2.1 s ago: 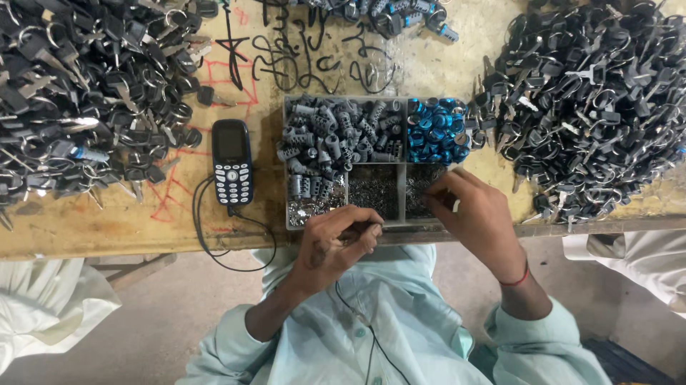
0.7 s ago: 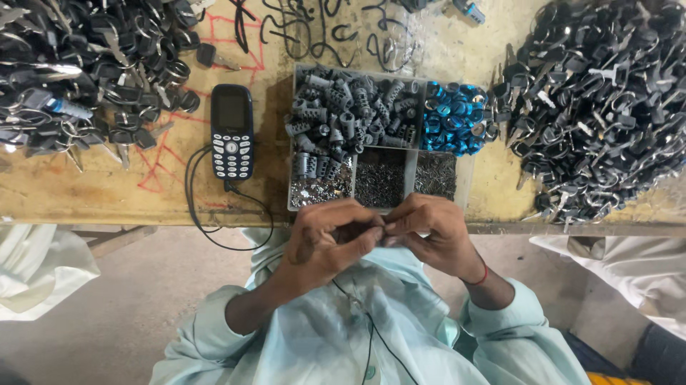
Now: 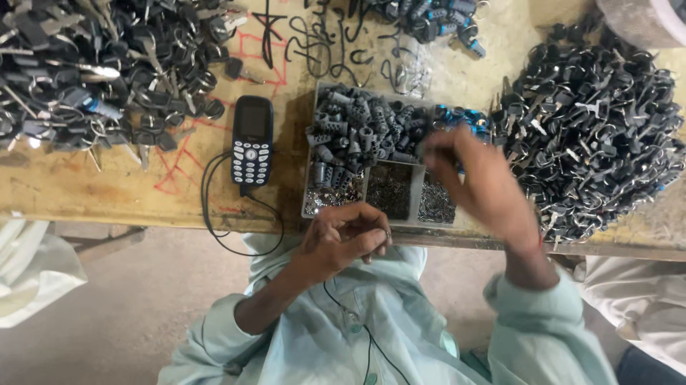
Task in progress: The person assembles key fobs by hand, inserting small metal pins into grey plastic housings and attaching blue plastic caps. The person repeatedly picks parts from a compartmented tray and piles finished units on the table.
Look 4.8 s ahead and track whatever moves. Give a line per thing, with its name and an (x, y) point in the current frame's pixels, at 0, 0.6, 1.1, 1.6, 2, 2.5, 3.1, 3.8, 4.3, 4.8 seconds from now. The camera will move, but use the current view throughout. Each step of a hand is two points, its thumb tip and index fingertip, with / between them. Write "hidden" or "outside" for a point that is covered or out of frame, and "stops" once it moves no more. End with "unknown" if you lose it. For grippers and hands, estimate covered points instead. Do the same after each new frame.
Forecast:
grey cylindrical lock housing: hidden (402, 226) (399, 229) (404, 241) (414, 234) hidden hidden hidden hidden hidden
black-headed keys on a ring: hidden hidden hidden hidden hidden hidden hidden hidden (553, 171) (468, 227)
left hand: (380, 235)/(386, 233) (390, 229)/(386, 227) (391, 233)/(382, 234) (396, 244)/(382, 244) (408, 248)/(408, 216) (402, 238)/(408, 229) (393, 243)/(398, 237) (403, 238)/(412, 220) (396, 230)/(406, 213) (397, 236)/(413, 218)
right hand: (421, 161)/(422, 141) (410, 221)/(405, 208) (414, 231)/(409, 218) (408, 241)/(411, 228) (406, 234)/(417, 218) (462, 133)/(471, 120) (421, 228)/(418, 223) (464, 200)/(465, 188) (549, 182)/(556, 182) (481, 215)/(478, 203)

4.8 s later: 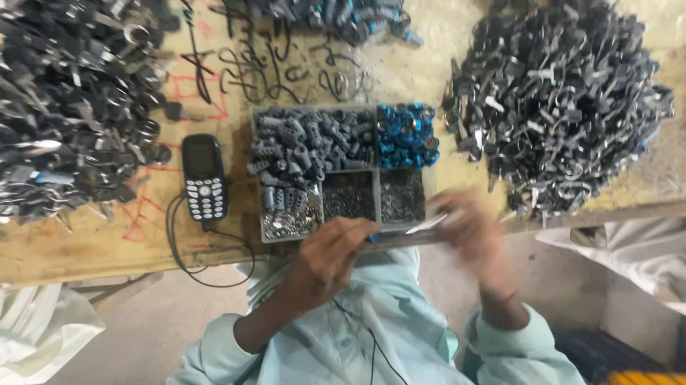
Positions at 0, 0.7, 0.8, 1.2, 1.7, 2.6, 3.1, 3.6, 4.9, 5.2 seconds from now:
left hand: (362, 244)/(370, 225) (334, 249)/(339, 219) (306, 243)/(306, 226) (297, 239)/(302, 228) (306, 235)/(303, 226) (353, 228)/(352, 210) (354, 236)/(351, 226) (355, 239)/(354, 232) stops
right hand: (449, 207)/(442, 196) (454, 199)/(459, 172) (446, 194)/(446, 170) (360, 217)/(361, 205) (357, 213)/(355, 206) (373, 224)/(366, 225) (366, 230)/(369, 216) (409, 209)/(412, 201) (371, 239)/(375, 231) (368, 238)/(366, 236)

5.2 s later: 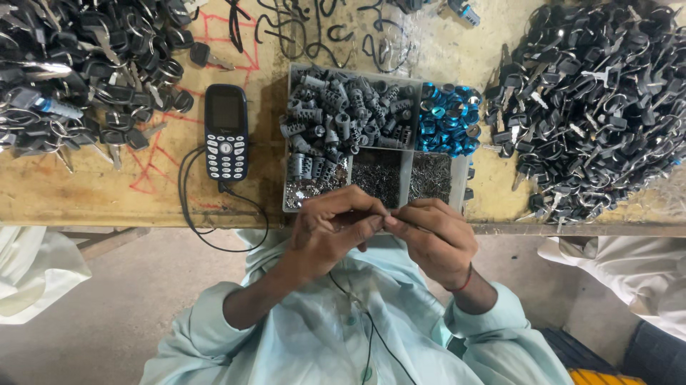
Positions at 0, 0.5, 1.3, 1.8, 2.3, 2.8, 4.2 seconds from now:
grey cylindrical lock housing: hidden hidden (386, 219) (392, 229) (396, 239) (392, 223) hidden
left hand: (379, 223)/(382, 216) (373, 241)/(377, 236) (374, 231)/(370, 227) (383, 235)/(378, 234) (383, 244)/(376, 242) (393, 233)/(389, 207) (387, 246)/(390, 240)
right hand: (392, 221)/(395, 218) (394, 196)/(393, 186) (392, 226)/(387, 205) (400, 231)/(393, 218) (404, 240)/(396, 227) (391, 229)/(401, 206) (413, 234)/(402, 224)

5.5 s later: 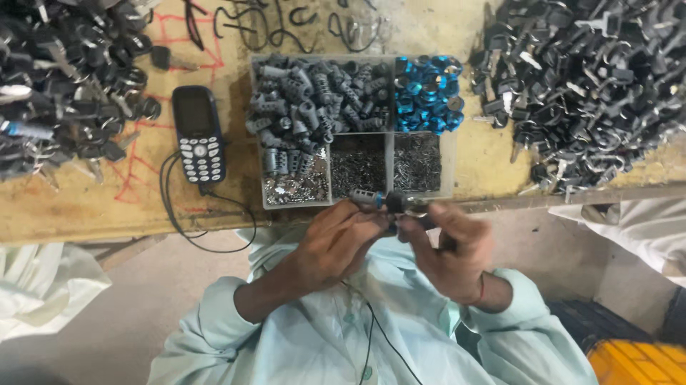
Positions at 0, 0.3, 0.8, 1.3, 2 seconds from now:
blue cap: hidden (393, 227) (386, 239) (384, 228) (376, 199)
black-headed keys on a ring: (411, 205) (406, 205) (392, 220) (396, 216) (379, 175)
left hand: (382, 229)/(383, 221) (391, 240)/(386, 221) (384, 247)/(380, 226) (377, 239)/(380, 222) (373, 223)/(372, 199)
right hand: (409, 225)/(431, 202) (399, 236)/(426, 214) (387, 261)/(408, 213) (413, 226)/(416, 214) (380, 213)/(392, 192)

